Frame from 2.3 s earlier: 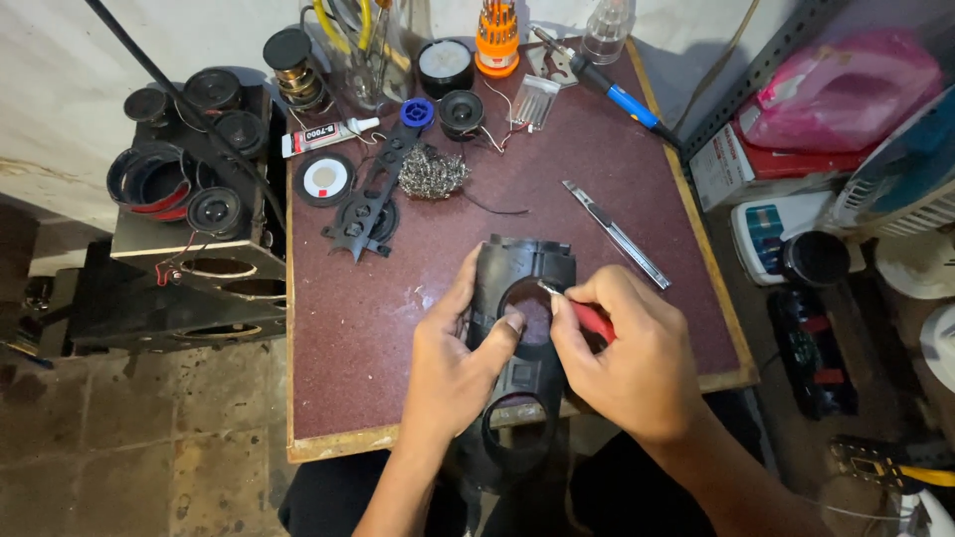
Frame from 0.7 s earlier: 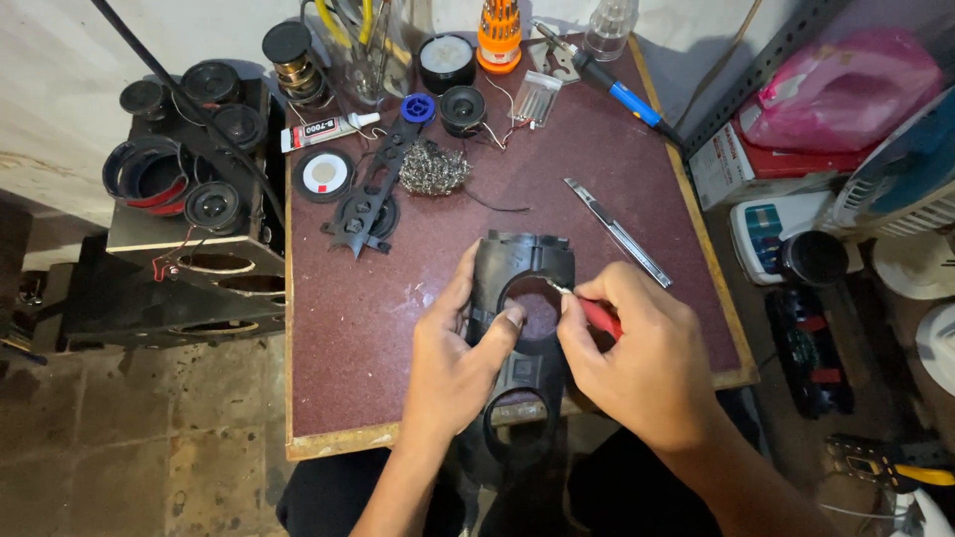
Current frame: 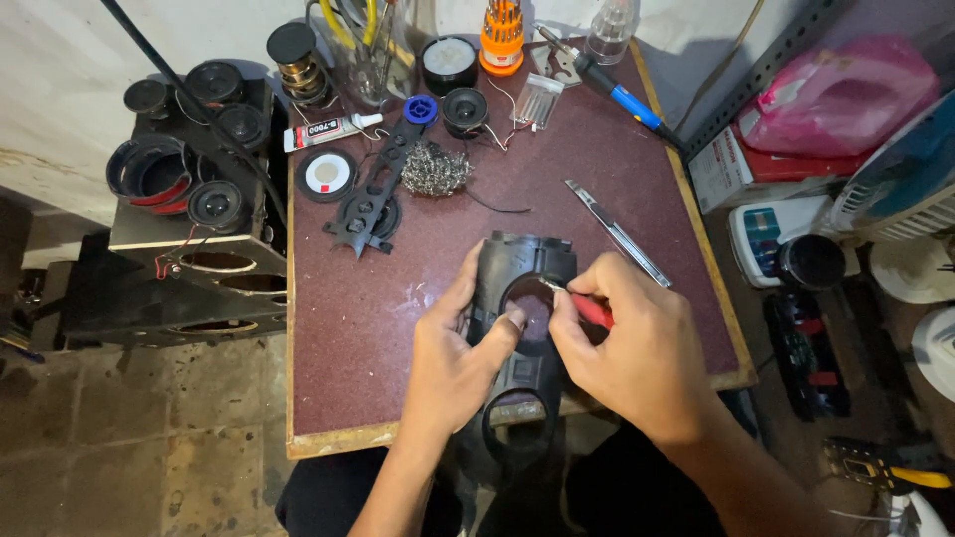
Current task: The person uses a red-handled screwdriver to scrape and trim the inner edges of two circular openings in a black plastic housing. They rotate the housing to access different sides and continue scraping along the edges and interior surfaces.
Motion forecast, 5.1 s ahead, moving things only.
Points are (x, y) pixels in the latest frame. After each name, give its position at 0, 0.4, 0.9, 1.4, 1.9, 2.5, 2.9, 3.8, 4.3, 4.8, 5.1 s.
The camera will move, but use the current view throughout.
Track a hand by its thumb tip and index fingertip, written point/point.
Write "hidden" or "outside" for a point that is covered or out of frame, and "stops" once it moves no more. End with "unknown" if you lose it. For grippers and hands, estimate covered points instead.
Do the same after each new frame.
black plastic speaker housing: (521, 365) (520, 364) (519, 365) (520, 367) (513, 361) (507, 331) (486, 273) (473, 266) (472, 263) (469, 259) (476, 259)
red-handled screwdriver: (585, 306) (589, 306) (584, 305) (586, 304) (618, 248) (630, 250) (637, 238) (626, 256) (622, 253) (619, 254) (621, 245)
left hand: (517, 314)/(495, 244) (516, 310)/(487, 243) (518, 313)/(496, 243) (519, 314)/(501, 244) (503, 304)/(480, 240) (536, 273)/(511, 196) (562, 269)/(560, 256) (556, 259)/(554, 264) (548, 256)/(548, 261) (545, 248)/(544, 245) (500, 253)/(504, 264)
right hand: (563, 296)/(584, 303) (568, 297)/(585, 303) (564, 294)/(583, 306) (564, 297)/(588, 306) (617, 246)/(600, 229) (600, 241)/(613, 273) (609, 234)/(619, 268) (592, 246)/(595, 275) (588, 248)/(592, 273) (586, 244)/(593, 278) (590, 233)/(587, 268)

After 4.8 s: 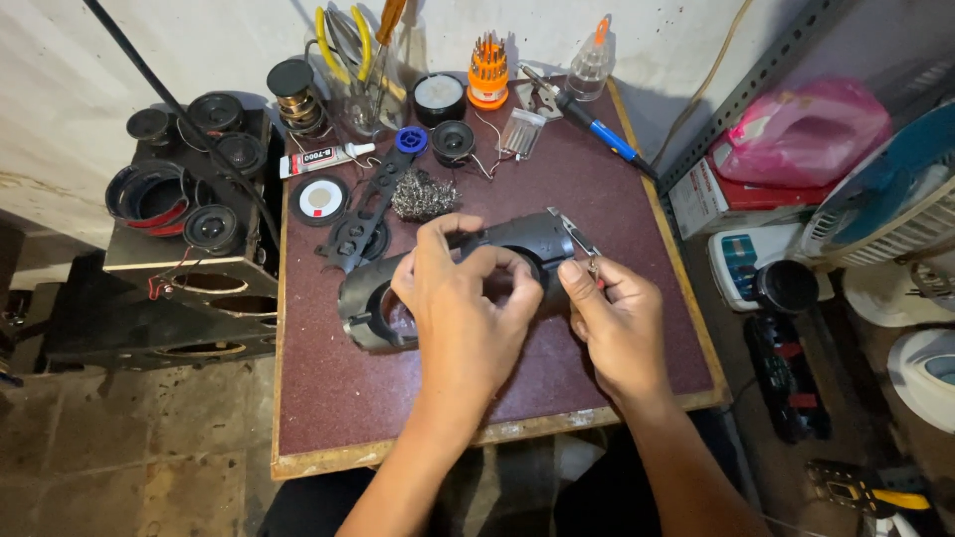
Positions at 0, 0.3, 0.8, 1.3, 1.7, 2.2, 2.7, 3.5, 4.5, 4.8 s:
black plastic speaker housing: (455, 280) (462, 280) (473, 290) (476, 290) (467, 293) (462, 288) (461, 288) (493, 286) (487, 312) (492, 302)
red-handled screwdriver: (597, 277) (599, 269) (607, 266) (612, 265) (609, 274) (606, 279) (604, 279) (609, 315) (613, 342) (622, 332)
left hand: (526, 271)/(525, 269) (484, 275)/(488, 286) (358, 253)/(376, 268) (421, 252)/(415, 217) (540, 295)/(538, 290) (538, 293)/(533, 286) (535, 290)/(524, 290) (485, 285)/(474, 232) (502, 338)/(491, 302) (501, 328)/(500, 277)
right hand: (566, 268)/(573, 300) (570, 257)/(567, 291) (581, 254)/(576, 280) (584, 253)/(573, 272) (581, 263)/(578, 288) (576, 267)/(575, 300) (575, 267)/(574, 296) (571, 327)/(573, 317) (563, 339)/(562, 323) (574, 326)/(575, 313)

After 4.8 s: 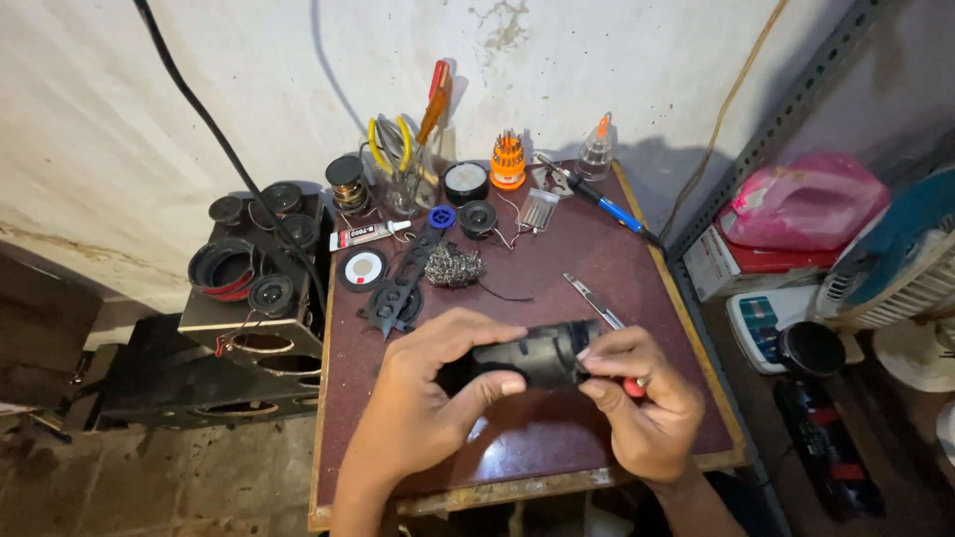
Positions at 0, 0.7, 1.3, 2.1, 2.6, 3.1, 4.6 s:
black plastic speaker housing: (515, 358) (517, 319) (546, 283) (510, 291) (497, 295) (483, 347) (513, 363)
red-handled screwdriver: (633, 386) (655, 348) (642, 348) (666, 302) (681, 297) (693, 351) (678, 371)
left hand: (523, 380)/(521, 336) (426, 353)/(409, 291) (436, 300)/(412, 248) (409, 300)/(390, 246) (387, 336)/(355, 281) (383, 407)/(330, 349) (433, 414)/(407, 342)
right hand: (589, 381)/(589, 369) (640, 327)/(639, 304) (664, 309)/(663, 300) (622, 285)/(617, 291) (629, 281)/(623, 268) (624, 328)/(619, 308) (627, 354)/(626, 336)

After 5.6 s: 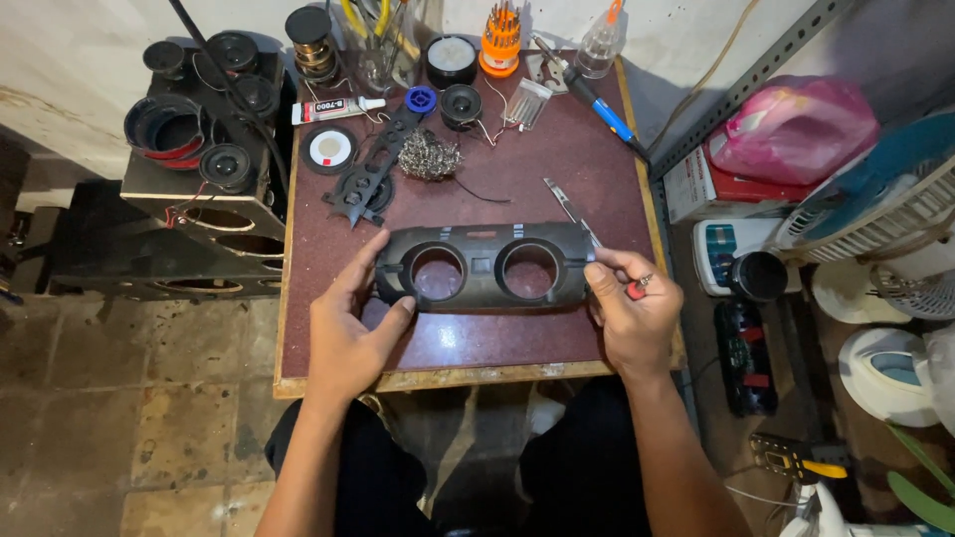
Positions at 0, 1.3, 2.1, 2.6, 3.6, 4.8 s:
black plastic speaker housing: (482, 267) (491, 267) (460, 293) (471, 292) (494, 306) (493, 307)
red-handled screwdriver: (637, 288) (637, 283) (547, 266) (551, 268) (574, 258) (574, 258)
left hand: (405, 304)/(382, 230) (520, 352)/(524, 210) (417, 279)/(463, 244) (451, 322)/(490, 239) (487, 329)/(514, 269) (482, 319)/(496, 251)
right hand: (590, 265)/(595, 250) (595, 265)/(594, 254) (541, 274)/(533, 252) (553, 268)/(554, 260) (532, 298)/(544, 312) (527, 274)/(526, 294)

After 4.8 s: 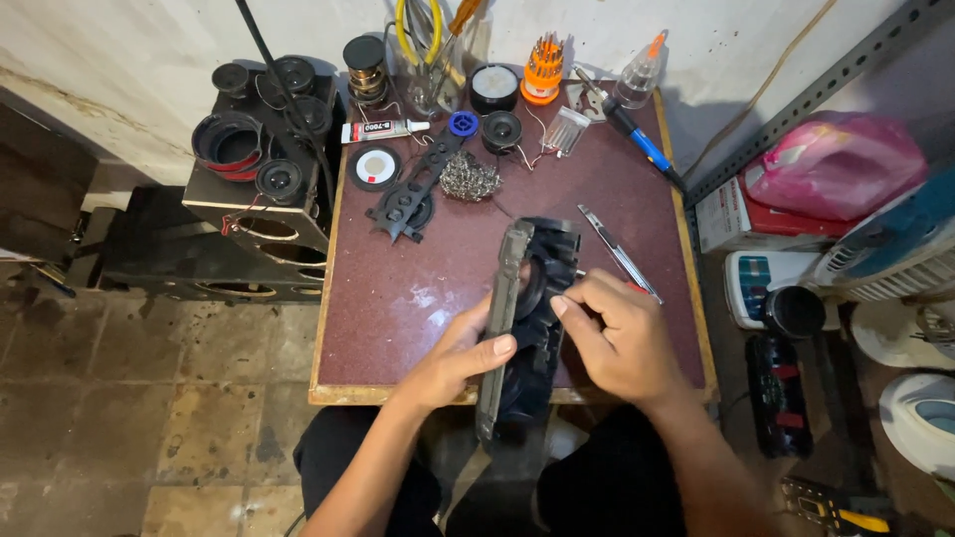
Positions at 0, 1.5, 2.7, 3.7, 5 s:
black plastic speaker housing: (527, 328) (480, 291) (458, 286) stops
red-handled screwdriver: (608, 285) (608, 285) (549, 357) (546, 359) (539, 352)
left hand: (516, 340)/(531, 273) (449, 291)/(459, 231) (450, 288)/(444, 231) (452, 288)/(441, 231) (465, 285)/(448, 234)
right hand: (561, 298)/(560, 318) (538, 344)/(531, 332) (537, 356)/(527, 321) (533, 358)/(528, 321) (528, 348)/(521, 324)

